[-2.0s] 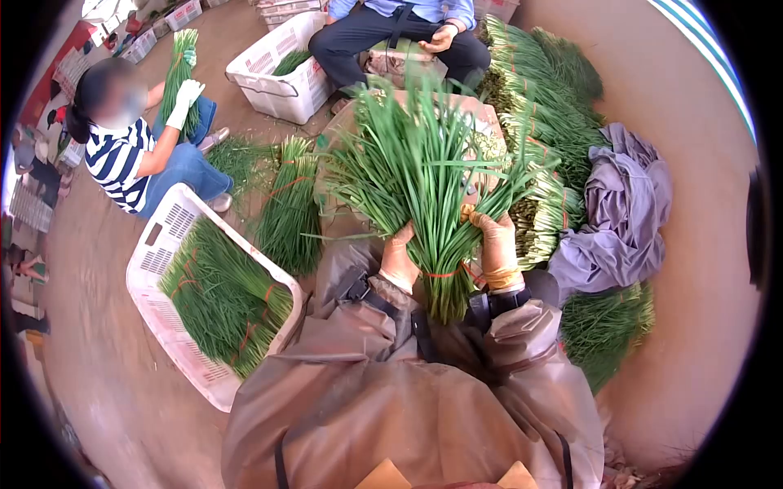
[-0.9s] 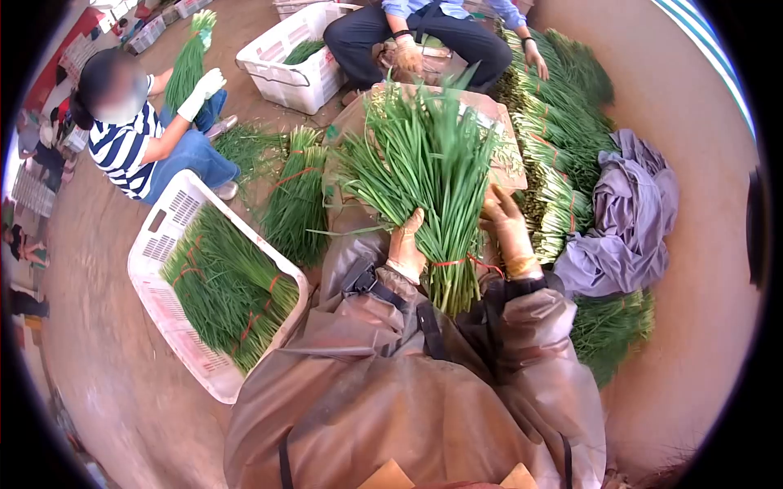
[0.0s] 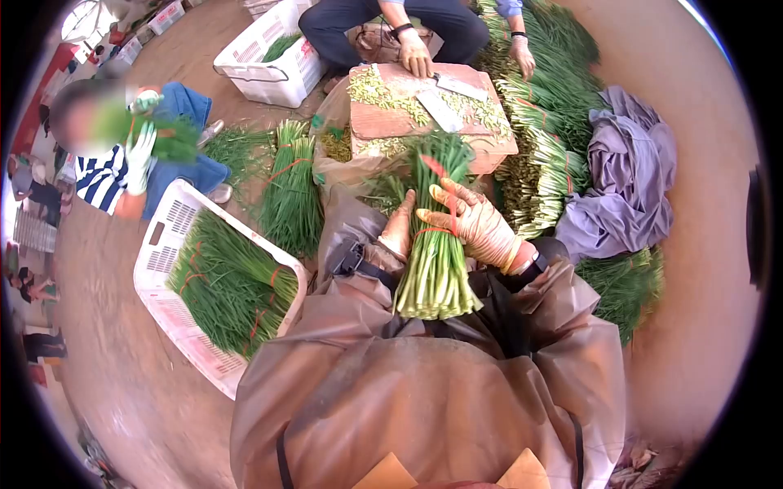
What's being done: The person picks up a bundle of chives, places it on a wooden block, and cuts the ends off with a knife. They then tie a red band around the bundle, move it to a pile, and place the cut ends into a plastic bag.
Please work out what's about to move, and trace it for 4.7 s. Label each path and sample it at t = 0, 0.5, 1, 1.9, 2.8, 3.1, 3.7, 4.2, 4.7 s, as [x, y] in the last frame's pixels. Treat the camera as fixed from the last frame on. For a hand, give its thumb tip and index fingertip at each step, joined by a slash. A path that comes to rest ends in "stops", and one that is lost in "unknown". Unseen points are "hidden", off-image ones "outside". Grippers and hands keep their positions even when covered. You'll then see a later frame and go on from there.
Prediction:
chive bundle with red band: [438, 220] [473, 198] [411, 208] [434, 220] [444, 227] [448, 229] [443, 218] [447, 223] [426, 193]
left hand: [413, 188]/[439, 195] [422, 188]/[412, 165] [380, 193]/[409, 166] [424, 207]/[438, 182] [430, 216]/[452, 214] [435, 224]/[453, 224] [434, 214]/[447, 196] [431, 223]/[452, 197] [434, 196]/[427, 156]
right hand: [451, 225]/[428, 208] [465, 184]/[485, 162] [483, 201]/[478, 185] [435, 137]/[444, 136] [433, 134]/[442, 137] [435, 137]/[443, 137] [482, 197]/[482, 183] [473, 142]/[464, 145] [498, 161]/[492, 154]

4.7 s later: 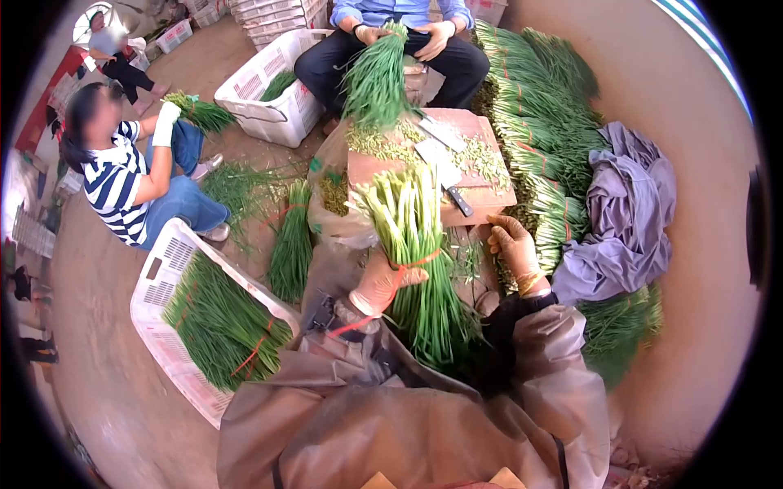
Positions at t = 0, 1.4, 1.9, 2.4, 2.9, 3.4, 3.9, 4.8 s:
chive bundle with red band: [418, 269] [339, 185] [339, 183] [338, 184] [337, 186] [337, 184] [341, 181] [353, 176]
cleaver with black handle: [442, 167] [434, 149] [425, 154] [423, 150] [427, 148] [416, 158] [408, 159] [402, 166]
left hand: [426, 273]/[422, 229] [391, 188]/[383, 150] stops
right hand: [494, 225]/[489, 217] [437, 181]/[442, 182] [431, 185]/[434, 188] [431, 182]/[434, 186] [437, 178]/[440, 181] [425, 183]/[430, 187] [417, 177]/[422, 184] [415, 183]/[416, 186]

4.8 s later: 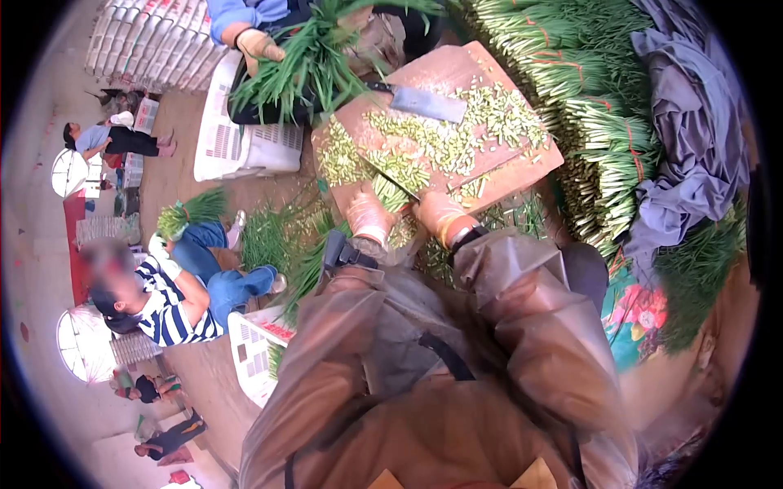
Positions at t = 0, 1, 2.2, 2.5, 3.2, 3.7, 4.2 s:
chive bundle with red band: [345, 226] [346, 253] [271, 327] [291, 295] [352, 325] stops
cleaver with black handle: [394, 182] [473, 200] [372, 201] stops
left hand: [397, 210]/[366, 182] [363, 240]/[330, 209] [255, 296]/[271, 282] [284, 276]/[291, 259] [332, 255]/[324, 245] [313, 261]/[312, 245] [508, 334]/[502, 304]
right hand: [417, 204]/[422, 200] [494, 243]/[502, 237] [419, 224]/[411, 202] [448, 295]/[442, 283] [642, 391]/[651, 378] [582, 405]/[582, 402] [614, 378]/[611, 376]

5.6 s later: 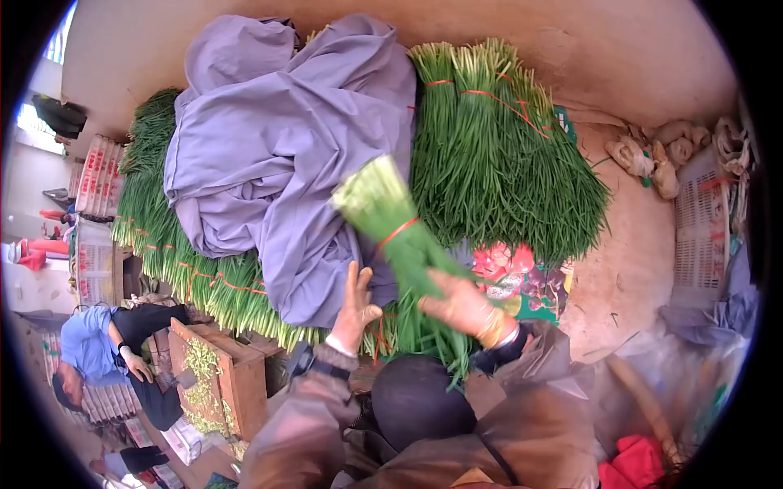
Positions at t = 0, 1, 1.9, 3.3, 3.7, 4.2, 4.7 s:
cleaver with black handle: [219, 438] [219, 438] [219, 438] [212, 428] [204, 433] [213, 457] [212, 430]
chive bundle with red band: [410, 251] [376, 305] [229, 486] outside outside outside [225, 472]
chive bundle with red band: [480, 141] [497, 257] [291, 425] [250, 390] stops
left hand: [374, 309]/[358, 265] [366, 329]/[362, 298] outside/[219, 477] outside outside outside [226, 470]/[214, 466]
right hand: [420, 301]/[421, 267] [522, 303]/[523, 268] [345, 426]/[318, 390] [233, 436]/[236, 432] [217, 439]/[225, 442] [223, 459]/[230, 461] [238, 441]/[239, 432]

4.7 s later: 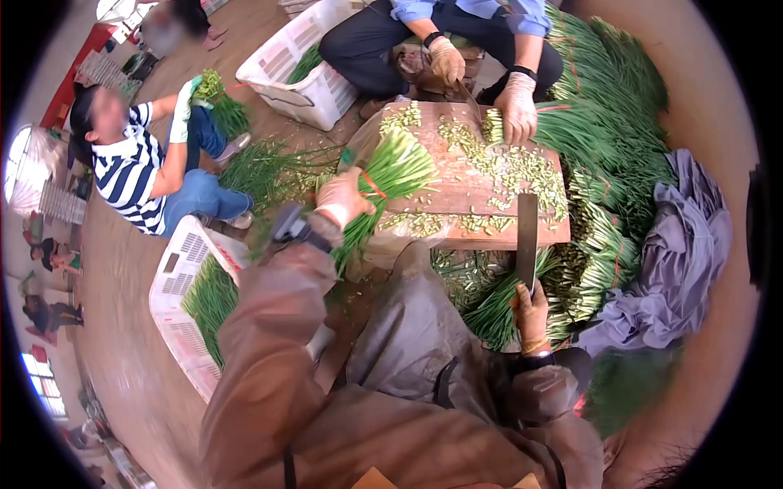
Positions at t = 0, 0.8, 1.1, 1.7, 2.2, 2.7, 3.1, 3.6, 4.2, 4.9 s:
cleaver with black handle: [526, 241] [490, 182] [468, 172] [480, 157] [459, 160] [438, 148] [463, 192] [451, 186] [455, 193] [455, 193]
chive bundle with red band: [361, 202] [361, 194] [364, 188] [365, 180] [360, 177] [359, 174] [405, 180] [335, 241] [279, 261] [275, 229]
clear plastic bag of cut ends: [373, 238] [373, 238] [373, 238] [373, 238] [373, 238] [373, 238] [373, 238] [373, 238] [373, 238] [368, 197]
left hand: [373, 209]/[360, 176] [423, 191]/[416, 158] [422, 193]/[417, 156] [422, 176]/[411, 156] [422, 176]/[413, 156] [424, 180]/[412, 154] [411, 192]/[404, 132] [357, 268]/[314, 211] [275, 235]/[255, 223] [333, 214]/[332, 214]
right hand: [518, 283]/[518, 275] [493, 223]/[495, 226] [472, 206]/[475, 211] [484, 195]/[489, 200] [469, 188]/[473, 193] [449, 177]/[452, 180] [475, 219]/[478, 219] [460, 214]/[466, 200] [344, 325]/[334, 305] [349, 294]/[338, 278]

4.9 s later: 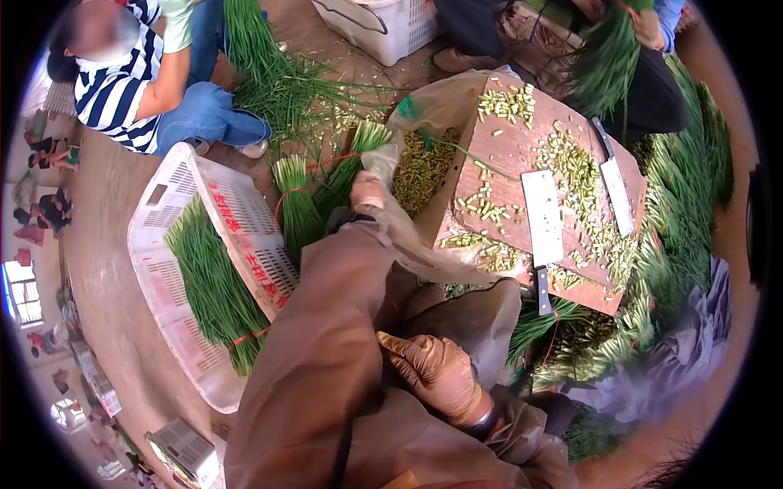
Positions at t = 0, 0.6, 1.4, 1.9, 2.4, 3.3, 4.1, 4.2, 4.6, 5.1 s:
clear plastic bag of cut ends: [422, 171] [410, 193] [414, 165] [421, 184] [397, 190] [397, 190] hidden hidden hidden hidden
chive bundle with red band: hidden hidden hidden hidden hidden [609, 437] [612, 441] [607, 447] [589, 430] [605, 431]
left hand: [371, 175]/[370, 174] [337, 215]/[326, 195] [350, 115]/[351, 107] [386, 190]/[388, 190] [360, 166]/[357, 152] [554, 411]/[553, 397] [600, 429]/[603, 415] [613, 440]/[618, 419] [596, 436]/[594, 429] [604, 449]/[610, 432]
right hand: [396, 356]/[387, 333] [395, 368]/[384, 344] [403, 358]/[391, 335] [396, 373]/[386, 352] [454, 384]/[446, 367] [554, 458]/[552, 456] [606, 445]/[608, 441] [598, 451]/[602, 449] [579, 457]/[578, 462] [577, 451]/[573, 452]

